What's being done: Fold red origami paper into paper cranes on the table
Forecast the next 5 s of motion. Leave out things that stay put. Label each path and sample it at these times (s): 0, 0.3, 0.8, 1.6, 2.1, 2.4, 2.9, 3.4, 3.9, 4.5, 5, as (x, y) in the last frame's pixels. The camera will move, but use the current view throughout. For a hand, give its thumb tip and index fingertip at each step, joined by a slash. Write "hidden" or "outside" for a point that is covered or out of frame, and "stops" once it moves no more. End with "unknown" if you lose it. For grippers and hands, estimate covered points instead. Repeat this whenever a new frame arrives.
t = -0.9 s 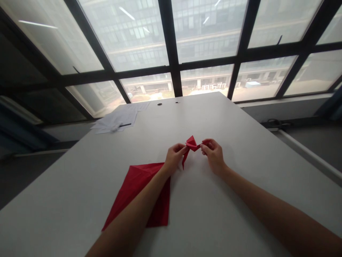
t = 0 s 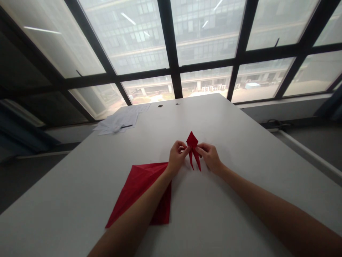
red origami paper (crane): (192, 145) (192, 146) (193, 147) (198, 145) (194, 150) (195, 150) (195, 152) (191, 150) (194, 149) (193, 148) (198, 146)
left hand: (191, 147)/(188, 147) (191, 148)/(191, 140) (194, 150)/(192, 140) (187, 144)/(188, 145) (189, 149)/(191, 148) (189, 148)/(189, 150) (185, 147)/(186, 148) (184, 147)/(184, 148) (184, 147)/(183, 148) (184, 147)/(183, 148) (187, 148)/(187, 150)
right hand: (195, 148)/(195, 151) (194, 150)/(195, 153) (197, 146)/(195, 147) (204, 143)/(202, 146) (199, 147)/(199, 151) (202, 145)/(201, 149) (202, 143)/(200, 146) (195, 151)/(198, 153) (200, 149)/(200, 152) (200, 146)/(200, 148) (207, 139)/(206, 142)

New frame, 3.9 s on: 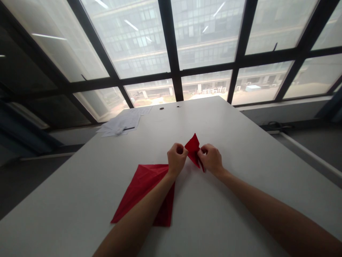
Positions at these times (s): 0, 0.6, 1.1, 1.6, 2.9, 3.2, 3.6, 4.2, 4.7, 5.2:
red origami paper (crane): (194, 151) (194, 150) (198, 148) (202, 137) (191, 142) (193, 145) (195, 149) (194, 150) (193, 146) (192, 143)
left hand: (185, 149)/(184, 150) (185, 148)/(184, 150) (188, 150)/(187, 152) (192, 148)/(190, 142) (193, 148)/(192, 151) (193, 149)/(193, 152) (190, 147)/(190, 147) (187, 146)/(188, 146) (187, 146)/(187, 146) (183, 145)/(183, 149)
right hand: (200, 150)/(200, 154) (201, 148)/(200, 150) (207, 141)/(206, 143) (210, 138)/(211, 140) (197, 147)/(194, 143) (198, 148)/(197, 146) (203, 145)/(201, 148) (201, 148)/(199, 151) (199, 150)/(196, 152) (206, 144)/(203, 146)

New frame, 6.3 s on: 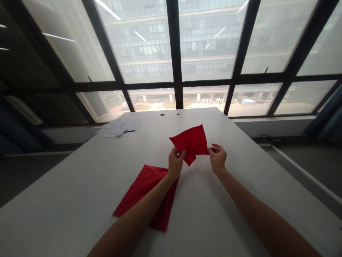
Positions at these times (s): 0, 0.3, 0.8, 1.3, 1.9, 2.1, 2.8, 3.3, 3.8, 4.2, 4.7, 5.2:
red origami paper (crane): (191, 143) (190, 142) (190, 146) (191, 144) (190, 147) (189, 151) (216, 136) (205, 179) (209, 173) (205, 175) (204, 179) (204, 178)
creased red paper sheet: (150, 193) (150, 193) (150, 193) (150, 193) (150, 193) (150, 193) (150, 193) (150, 193) (150, 193) (150, 193) (124, 216) (121, 215)
left hand: (186, 151)/(184, 151) (185, 150)/(183, 151) (183, 150)/(180, 154) (186, 151)/(183, 155) (181, 150)/(177, 152) (181, 149)/(179, 149) (174, 149)/(176, 148) (187, 156)/(186, 150) (214, 194)/(212, 171) (196, 153)/(199, 150) (195, 171)/(195, 161) (199, 176)/(197, 160)
right hand: (207, 146)/(211, 145) (203, 146)/(205, 148) (199, 151)/(202, 149) (195, 152)/(195, 156) (203, 151)/(204, 155) (201, 152)/(202, 155) (223, 146)/(222, 145) (224, 193)/(214, 196) (214, 181)/(213, 165) (214, 180)/(213, 163) (211, 184)/(210, 167) (212, 184)/(212, 167)

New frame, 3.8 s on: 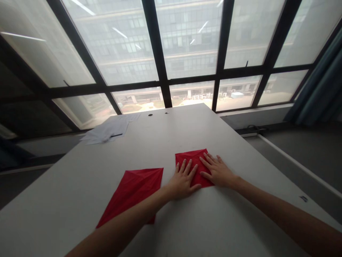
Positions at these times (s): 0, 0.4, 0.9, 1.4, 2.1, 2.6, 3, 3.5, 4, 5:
red origami paper (crane): (196, 168) (193, 170) (191, 174) stops
creased red paper sheet: (135, 196) (135, 196) (109, 220) stops
left hand: (200, 186)/(198, 165) (183, 150)/(185, 147) (182, 167)/(182, 158) (186, 172)/(184, 156) unknown

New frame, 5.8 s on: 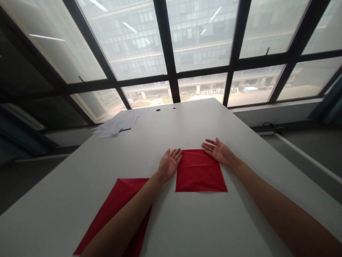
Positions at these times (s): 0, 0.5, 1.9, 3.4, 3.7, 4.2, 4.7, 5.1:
red origami paper (crane): (200, 170) (200, 170) (198, 169) (197, 171) (194, 165) (193, 169) (195, 168) (196, 162)
left hand: (170, 150)/(178, 147) (177, 152)/(181, 147) (196, 178)/(195, 160) (179, 154)/(187, 153) (169, 151)/(171, 148) (185, 160)/(193, 159) (189, 167)/(189, 158) (188, 166)/(186, 154)
right hand: (215, 139)/(208, 139) (215, 137)/(206, 139) (205, 146)/(198, 153) (213, 140)/(206, 140) (219, 137)/(213, 136) (215, 138)/(209, 139) (200, 159)/(195, 154) (204, 157)/(201, 152)

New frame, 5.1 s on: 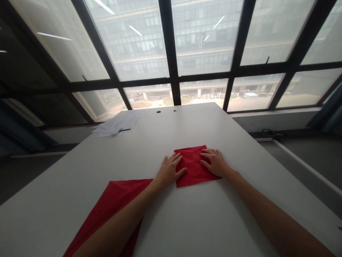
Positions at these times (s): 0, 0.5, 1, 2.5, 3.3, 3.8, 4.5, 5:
red origami paper (crane): (194, 166) (196, 165) (195, 167) (192, 165) (190, 164) (190, 166) (190, 175) (188, 166)
left hand: (186, 170)/(184, 157) (184, 166)/(185, 161) (185, 166)/(187, 165) (180, 161)/(182, 160) (179, 161)/(182, 160) (181, 164)/(183, 162) (183, 170)/(185, 170) (182, 162)/(184, 161)
right hand: (202, 161)/(199, 156) (205, 160)/(203, 159) (201, 161)/(201, 159) (202, 158)/(201, 161) (201, 157)/(199, 158) (198, 160)/(196, 160) (196, 164)/(192, 164) (194, 166)/(191, 165)

